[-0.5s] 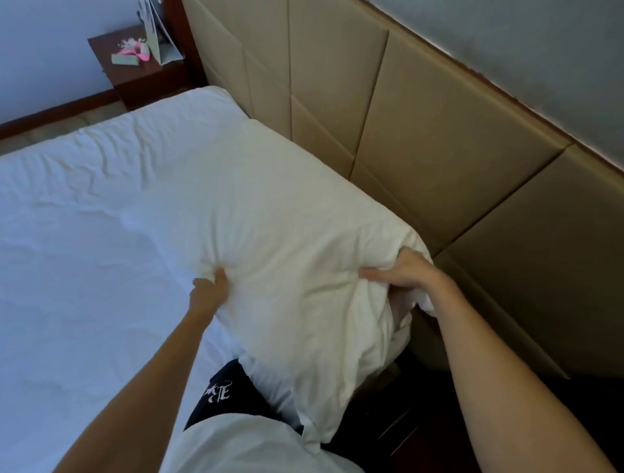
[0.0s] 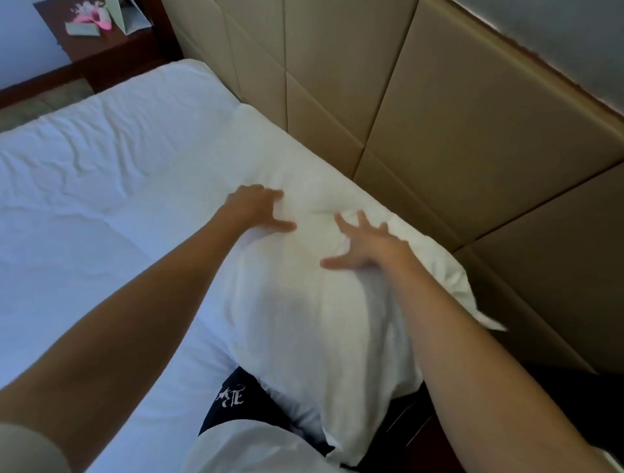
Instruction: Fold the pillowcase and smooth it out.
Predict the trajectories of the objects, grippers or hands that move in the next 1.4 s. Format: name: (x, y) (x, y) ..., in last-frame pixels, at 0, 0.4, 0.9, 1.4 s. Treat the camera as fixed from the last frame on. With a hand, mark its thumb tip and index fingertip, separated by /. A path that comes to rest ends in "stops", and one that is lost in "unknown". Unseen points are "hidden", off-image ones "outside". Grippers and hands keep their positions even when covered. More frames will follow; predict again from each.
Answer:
white pillow in pillowcase: (293, 256) (298, 268) (312, 293) (324, 356)
left hand: (295, 226)/(278, 193) (305, 273)/(288, 217) (328, 352)/(301, 289) (306, 420)/(301, 400)
right hand: (320, 263)/(337, 212) (320, 294)/(343, 240) (346, 366)/(357, 291) (386, 429)/(393, 418)

